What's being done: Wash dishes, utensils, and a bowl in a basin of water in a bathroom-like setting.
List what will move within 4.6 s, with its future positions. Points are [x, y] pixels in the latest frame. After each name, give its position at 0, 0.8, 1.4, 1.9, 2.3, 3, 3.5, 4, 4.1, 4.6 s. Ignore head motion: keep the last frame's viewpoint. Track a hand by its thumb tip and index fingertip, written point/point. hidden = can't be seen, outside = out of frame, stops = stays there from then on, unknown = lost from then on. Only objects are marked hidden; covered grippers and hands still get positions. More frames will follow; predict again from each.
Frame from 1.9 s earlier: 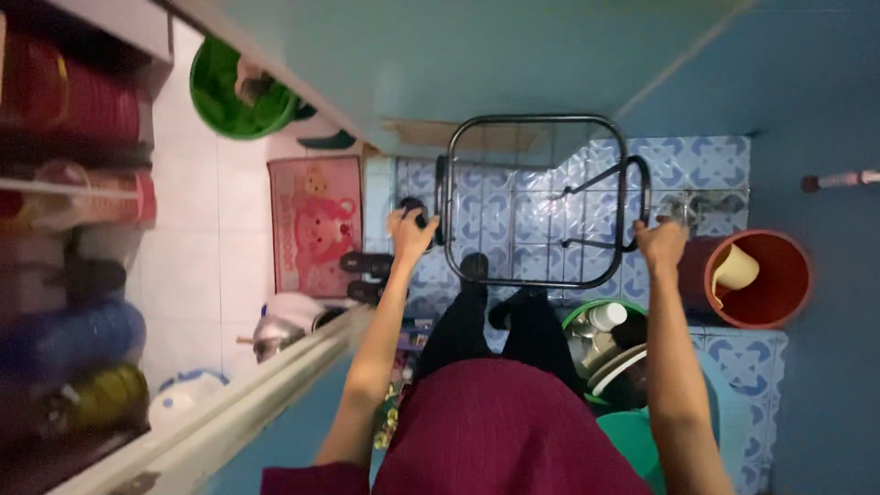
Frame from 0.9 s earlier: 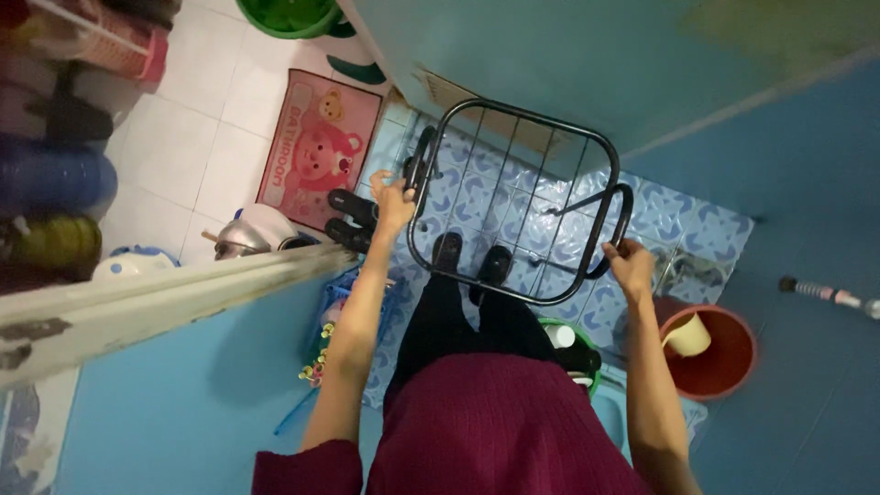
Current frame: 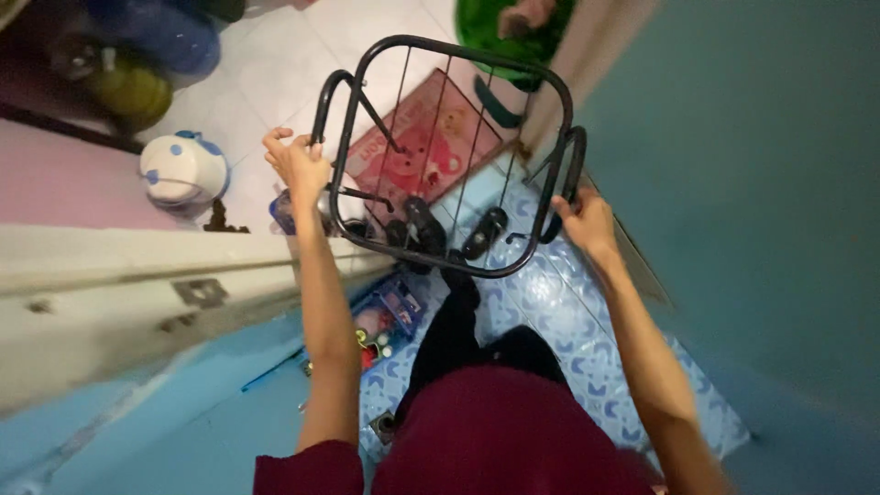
black metal wire rack: [451, 157] [396, 93] [375, 57] [374, 44] [373, 40] [377, 20] [377, 20] [377, 20] [377, 20] hidden
left hand: [320, 144]/[320, 142] [284, 95]/[281, 93] [286, 54]/[281, 56] [290, 52]/[287, 54] [295, 49]/[280, 53] [444, 112]/[424, 78] [562, 218]/[582, 180] [677, 396]/[722, 381] [694, 429]/[743, 418] outside
right hand: [553, 200]/[569, 213] [465, 17]/[481, 20] outside outside outside [479, 119]/[480, 108] [593, 238]/[611, 228] [661, 403]/[680, 403] [681, 437]/[699, 439] outside

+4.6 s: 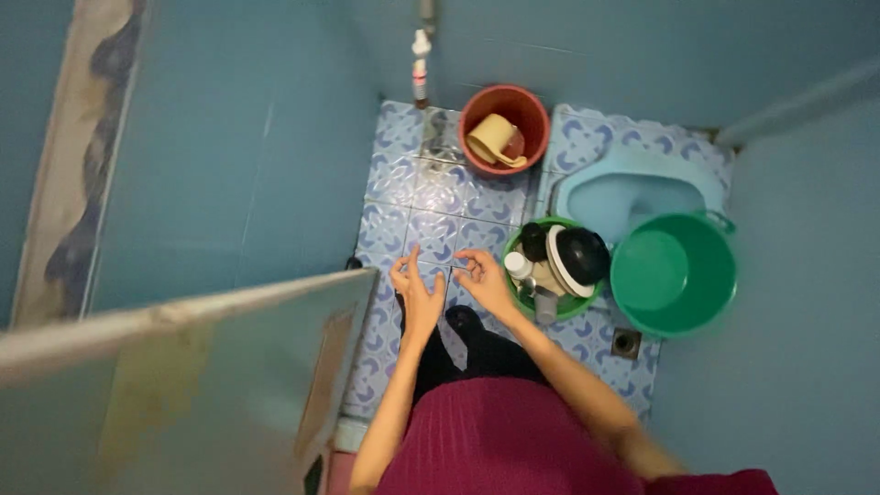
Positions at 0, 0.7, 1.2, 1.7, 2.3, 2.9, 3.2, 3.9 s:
left hand: [441, 274]/[418, 244] [442, 162]/[448, 150] [415, 141]/[417, 144] [416, 143]/[425, 141] [420, 133]/[423, 136] [425, 120]/[432, 128] [429, 126]/[433, 129] [422, 130]/[428, 130]
right hand: [455, 273]/[456, 256] [456, 189]/[466, 174] [432, 99]/[440, 100] [419, 55]/[418, 34] [427, 139]/[428, 143] [418, 145]/[423, 151] [425, 147]/[428, 154] [414, 57]/[433, 55]

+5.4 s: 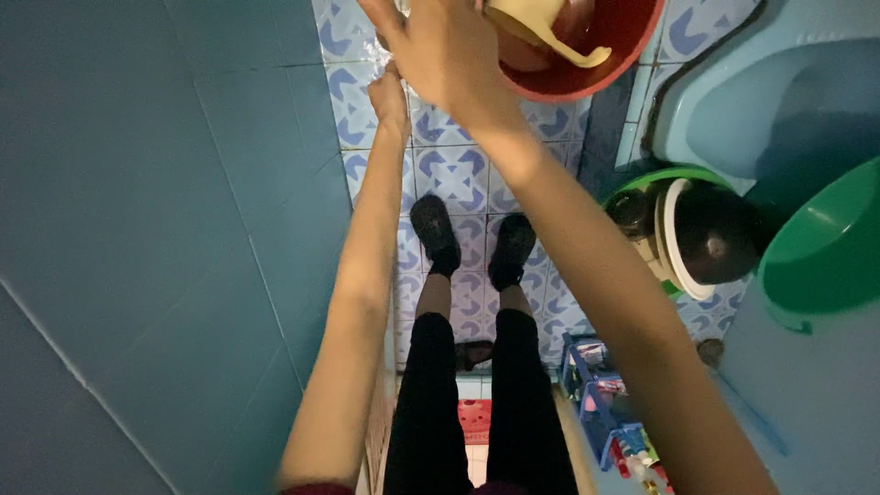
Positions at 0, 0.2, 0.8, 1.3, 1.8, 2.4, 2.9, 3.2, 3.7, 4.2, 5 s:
teal-green plastic basin with handles: [836, 242] [836, 242] outside [843, 235] [849, 231] outside [634, 134] [481, 161] [401, 115] [403, 96] [391, 85]
flexible tap nozzle with pink collar: [379, 9] [379, 9] [379, 9] [379, 9] [379, 9] [379, 9] [379, 9] [379, 9] [379, 9] [379, 9] [368, 27]
left hand: [393, 64]/[396, 74] [435, 77]/[443, 77] [620, 139]/[601, 105] [682, 198]/[666, 163] [665, 204]/[650, 172] [656, 215]/[651, 191] [536, 235]/[528, 229] [443, 243]/[437, 241] [395, 213]/[389, 197] [399, 205]/[400, 197] [399, 194]/[401, 191]

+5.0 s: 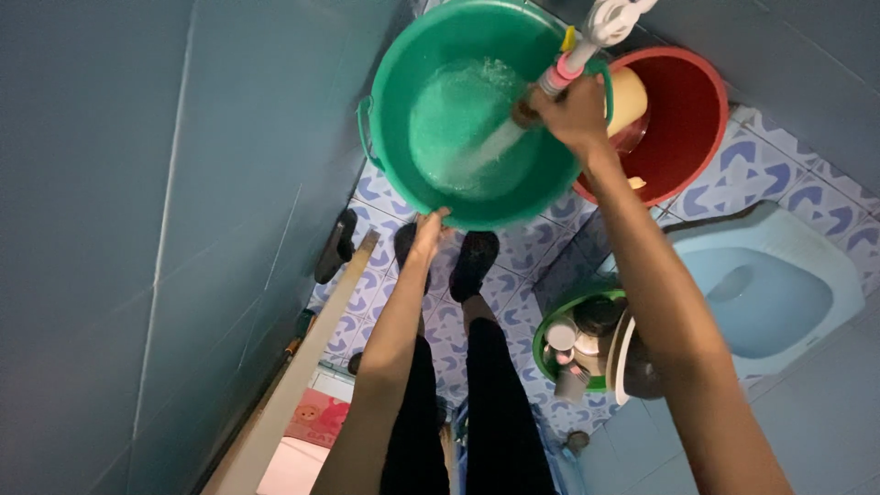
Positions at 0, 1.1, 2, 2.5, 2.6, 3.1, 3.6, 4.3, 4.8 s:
teal-green plastic basin with handles: [484, 115] [474, 143] [476, 140] [471, 138] [466, 135] [455, 138] [464, 153] [451, 178] [480, 272]
flexible tap nozzle with pink collar: [547, 88] [546, 77] [543, 75] [545, 86] [548, 86] [552, 73] [560, 65] stops
left hand: [445, 210]/[445, 206] [446, 214]/[448, 216] [447, 217]/[447, 216] [448, 216]/[452, 215] [446, 212]/[451, 214] [449, 210]/[453, 206] [441, 228]/[433, 209] [433, 247]/[420, 244] [412, 365]/[399, 351]
right hand: [533, 85]/[547, 85] [535, 81]/[542, 75] [534, 76]/[544, 66] [534, 84]/[538, 71] [539, 85]/[543, 71] [539, 73]/[556, 77] [614, 36]/[615, 64] [604, 75]/[597, 100] [406, 214]/[417, 201]

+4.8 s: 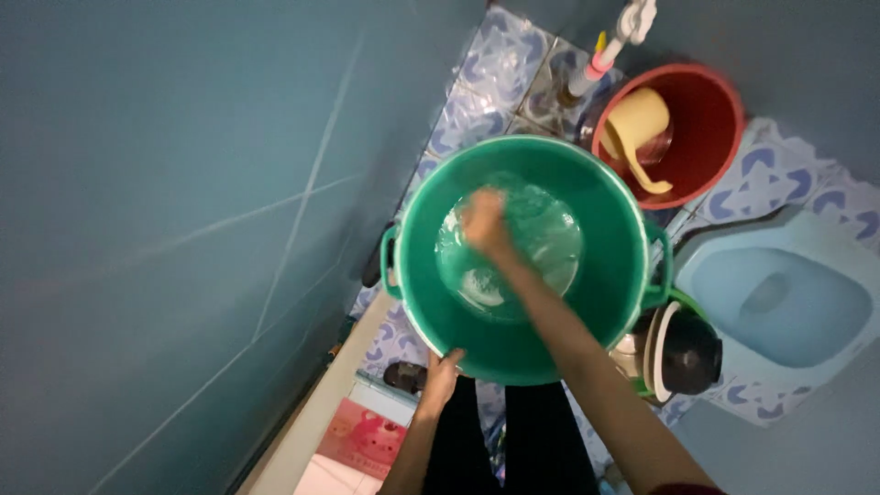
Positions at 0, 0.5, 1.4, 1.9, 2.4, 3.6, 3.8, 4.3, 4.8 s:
teal-green plastic basin with handles: [523, 258] [526, 306] [692, 458] outside outside outside outside outside outside
left hand: [462, 340]/[450, 329] [431, 396]/[431, 385] [545, 456]/[554, 432] outside outside outside outside outside outside/[630, 471]
right hand: [462, 204]/[472, 192] [544, 228]/[562, 220] outside/[674, 490] outside outside outside outside outside outside

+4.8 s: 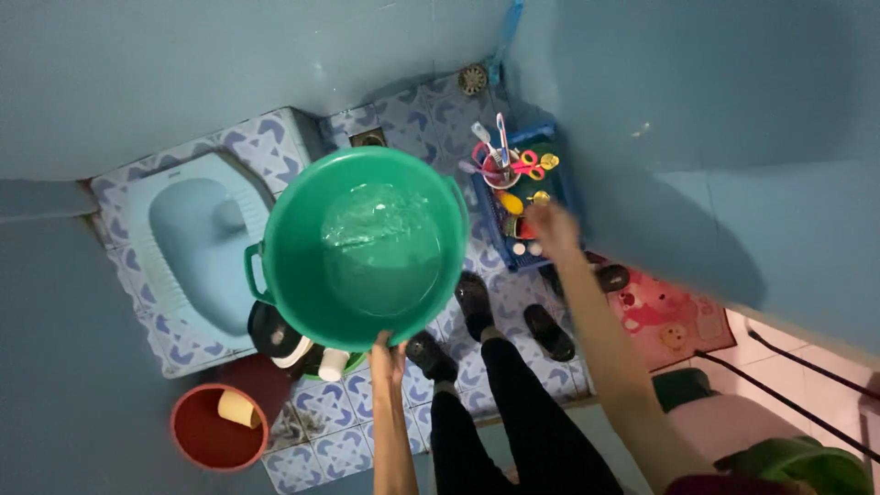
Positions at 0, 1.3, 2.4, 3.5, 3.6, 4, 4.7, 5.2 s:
teal-green plastic basin with handles: [364, 249] [378, 264] [381, 264] [336, 284] [328, 262] [297, 202] [264, 163] [282, 134]
left hand: [386, 318]/[373, 327] [392, 356]/[384, 343] [395, 356]/[389, 346] [342, 363]/[332, 352] [328, 341]/[308, 332] [297, 255]/[251, 254] [277, 215]/[233, 190] [277, 211]/[251, 176]
right hand: [542, 200]/[541, 209] [540, 189]/[531, 188] [545, 183]/[536, 187] [426, 250]/[418, 253] [439, 252]/[431, 255] [454, 256]/[445, 260] [483, 258]/[479, 266] [477, 264]/[469, 271]

